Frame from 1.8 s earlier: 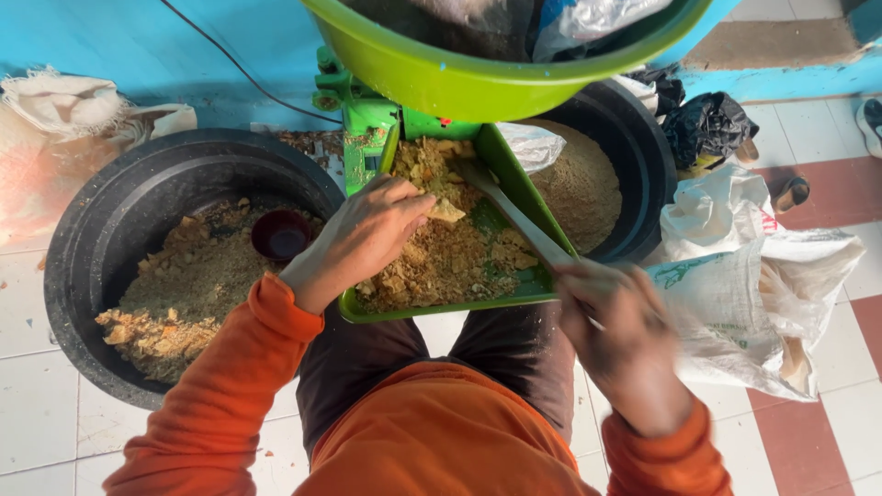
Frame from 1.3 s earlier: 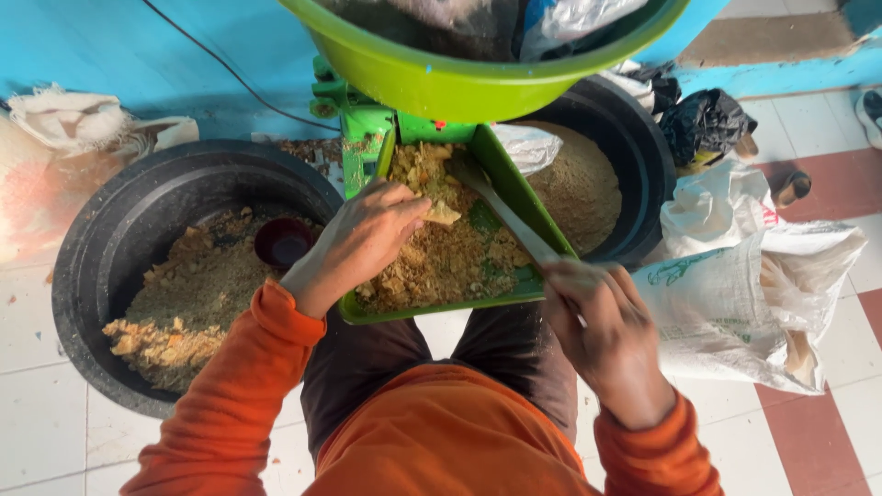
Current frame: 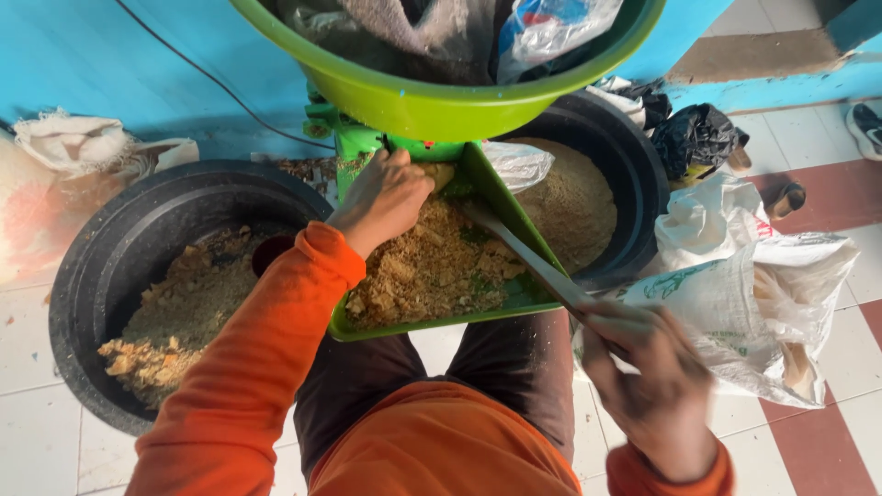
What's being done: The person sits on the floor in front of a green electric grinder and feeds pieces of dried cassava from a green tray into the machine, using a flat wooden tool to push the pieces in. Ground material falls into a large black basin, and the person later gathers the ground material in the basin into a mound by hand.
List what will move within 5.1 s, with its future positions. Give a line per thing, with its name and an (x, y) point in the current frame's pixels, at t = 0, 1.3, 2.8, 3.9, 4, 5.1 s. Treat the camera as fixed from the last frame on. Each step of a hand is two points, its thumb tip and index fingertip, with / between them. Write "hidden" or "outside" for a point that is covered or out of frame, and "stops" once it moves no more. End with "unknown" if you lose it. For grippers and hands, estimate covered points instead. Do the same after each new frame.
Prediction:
flat wooden spatula: (540, 267) (563, 290) (497, 238) (535, 259) (561, 278) (524, 265)
small dried cassava chunk: hidden hidden hidden (432, 227) (430, 223) (436, 171)
left hand: (409, 189)/(412, 196) (420, 227)/(407, 241) (423, 230)/(418, 234) (415, 223)/(413, 227) (413, 220)/(410, 224) (416, 185)/(417, 182)
right hand: (580, 330)/(600, 322) (632, 373)/(653, 362) (534, 309)/(547, 303) (599, 320)/(612, 312) (621, 333)/(641, 331) (560, 336)/(576, 321)

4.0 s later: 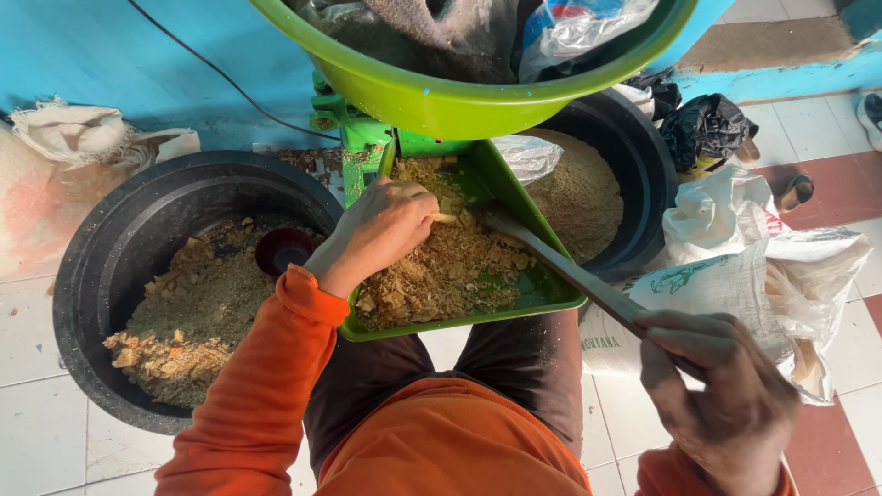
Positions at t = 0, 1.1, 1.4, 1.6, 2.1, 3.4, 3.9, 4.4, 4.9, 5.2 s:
flat wooden spatula: (580, 277) (543, 263) (510, 233) (501, 227) (495, 223) (488, 228) (497, 228) (539, 249) (643, 348) (545, 257)
small dried cassava chunk: (442, 218) (448, 164) hidden hidden hidden hidden hidden hidden hidden hidden
left hand: (425, 215)/(421, 219) (428, 178)/(429, 175) (429, 212)/(429, 210) (435, 228)/(433, 218) (432, 231)/(427, 222) stops
right hand: (642, 333)/(663, 331) (578, 335)/(596, 321) (529, 294)/(540, 280) (517, 283)/(523, 269) (503, 285)/(507, 259) (504, 290)/(505, 268) (513, 279)/(513, 258) (599, 316)/(602, 294) (731, 424)/(732, 383) (598, 331)/(600, 305)

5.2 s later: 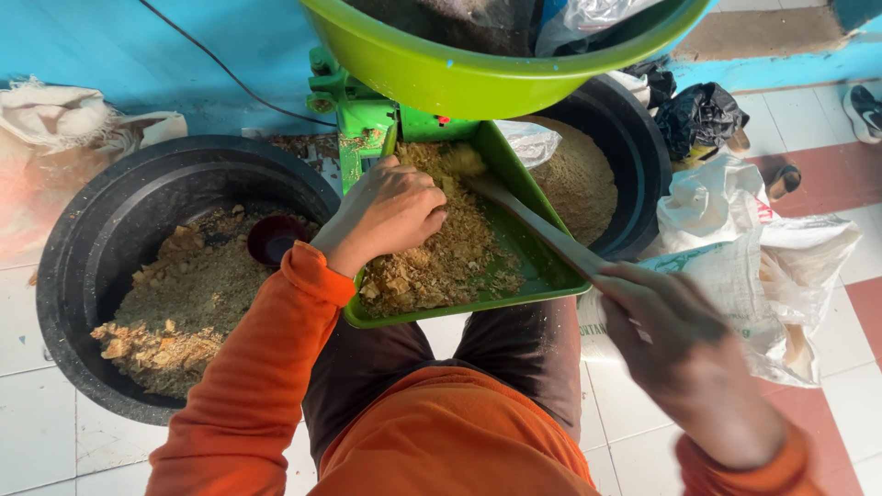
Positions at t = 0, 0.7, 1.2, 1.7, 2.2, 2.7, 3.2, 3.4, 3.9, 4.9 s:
flat wooden spatula: (554, 238) (498, 205) (546, 223) (566, 231) (502, 236) (530, 225) (502, 205) (506, 204) (571, 224) (539, 217)
left hand: (440, 213)/(427, 212) (439, 211)/(428, 211) (433, 183)/(405, 197) (437, 190)/(402, 198) (419, 197)/(385, 217) (423, 198)/(397, 211) (427, 203)/(411, 203) (428, 206)/(414, 205) (413, 223)/(411, 216) (398, 186)/(390, 199)
right hand: (606, 311)/(609, 284) (513, 254)/(512, 232) (598, 283)/(600, 266) (628, 301)/(634, 283) (534, 290)/(537, 271) (564, 290)/(566, 267) (519, 255)/(519, 235) (524, 248)/(524, 227) (662, 297)/(666, 279) (587, 279)/(588, 258)

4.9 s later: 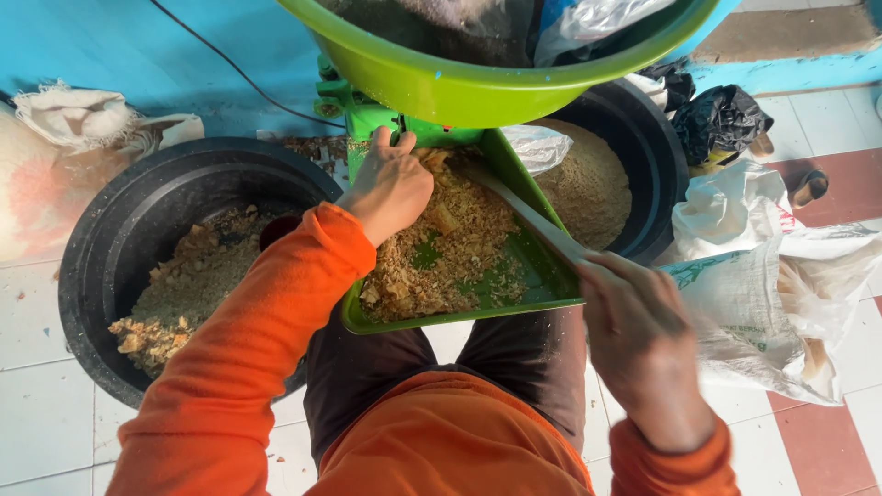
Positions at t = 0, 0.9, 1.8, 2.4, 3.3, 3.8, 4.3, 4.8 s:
flat wooden spatula: (540, 225) (528, 228) (532, 219) (520, 226) (531, 206) (489, 236) (584, 296) (504, 216)
heap of crumbled dried cassava: (448, 234) (449, 240) (448, 242) (445, 242) (445, 239) (437, 251) (441, 243) (438, 234)
left hand: (404, 190)/(395, 203) (426, 200)/(412, 210) (420, 201)/(417, 209) (420, 187)/(412, 199) (414, 196)/(405, 210) (416, 193)/(404, 205) (404, 202)/(396, 214) (403, 205)/(393, 220)
right hand: (587, 289)/(588, 267) (568, 288)/(569, 269) (575, 274)/(576, 253) (552, 283)/(549, 262) (562, 245)/(570, 228) (520, 287)/(525, 270) (646, 376)/(649, 341) (518, 257)/(523, 242)

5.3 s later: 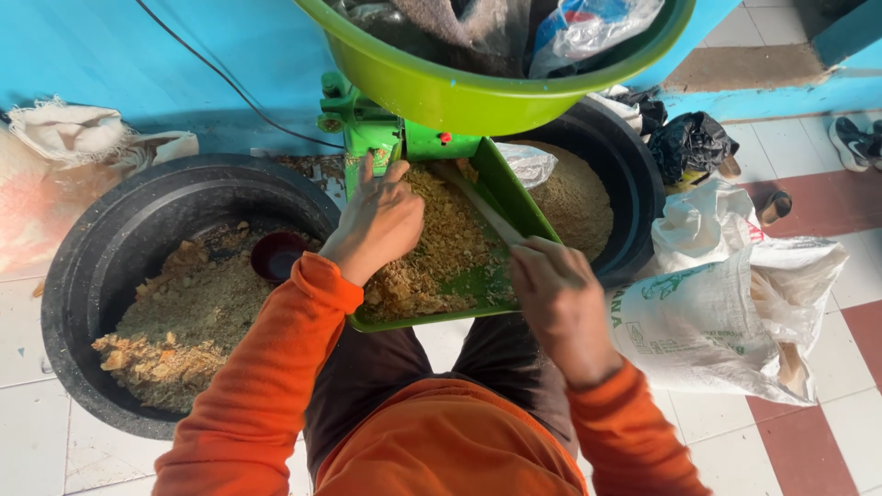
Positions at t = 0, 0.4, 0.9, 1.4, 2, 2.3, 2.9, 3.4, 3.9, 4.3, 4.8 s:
flat wooden spatula: (496, 220) (555, 263) (504, 245) (486, 247) (516, 237) (508, 225) (476, 243) (523, 241) (479, 244) (473, 224) (502, 228)
left hand: (405, 218)/(397, 226) (378, 237)/(373, 248) (381, 228)/(377, 240) (381, 232)/(380, 240) (381, 235)/(372, 251) (394, 218)/(389, 226) (377, 243)/(373, 248) (396, 215)/(387, 219) (391, 247)/(384, 258) (398, 229)/(392, 241) (397, 215)/(391, 230)
right hand: (510, 260)/(514, 246) (609, 321)/(614, 300) (540, 287)/(544, 272) (501, 289)/(506, 274) (542, 292)/(547, 279) (525, 268)/(529, 252) (501, 291)/(506, 282) (554, 289)/(555, 275) (500, 294)/(505, 282) (489, 264)/(493, 254) (530, 275)/(534, 264)

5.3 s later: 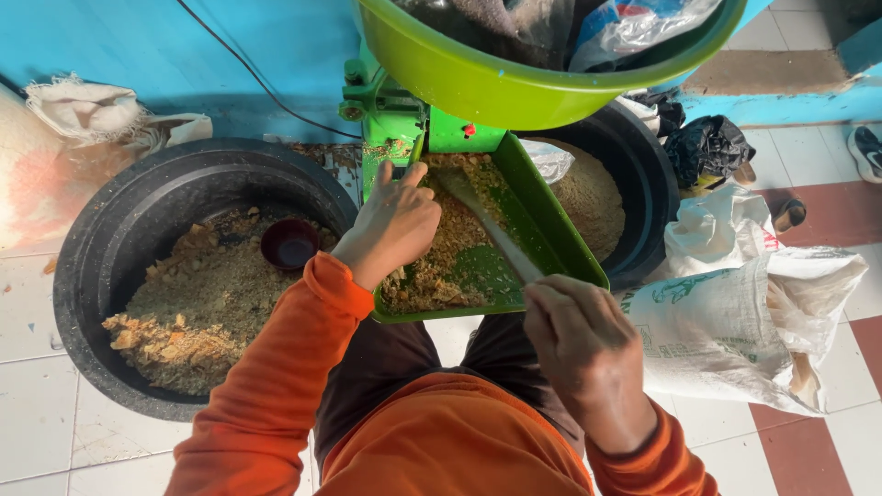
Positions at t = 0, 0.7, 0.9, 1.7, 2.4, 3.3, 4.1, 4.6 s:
flat wooden spatula: (504, 244) (561, 250) (530, 222) (610, 302) (561, 135) (546, 61) (453, 85) (432, 89)
heap of crumbled dried cassava: (452, 234) (459, 216) (460, 214) (456, 208) (478, 236) (475, 219) (484, 176) (468, 170)
left hand: (417, 214)/(409, 231) (431, 244)/(426, 244) (432, 259)/(433, 251) (387, 280)/(372, 282) (506, 195)/(490, 195) (486, 161)/(464, 154) (429, 176)/(410, 173) (420, 182)/(404, 177)
right hand: (526, 292)/(533, 286) (601, 303)/(607, 287) (551, 267)/(554, 255) (716, 372)/(709, 340) (649, 261)/(632, 225) (444, 300)/(408, 281) (499, 292)/(502, 273) (473, 198)/(470, 179)

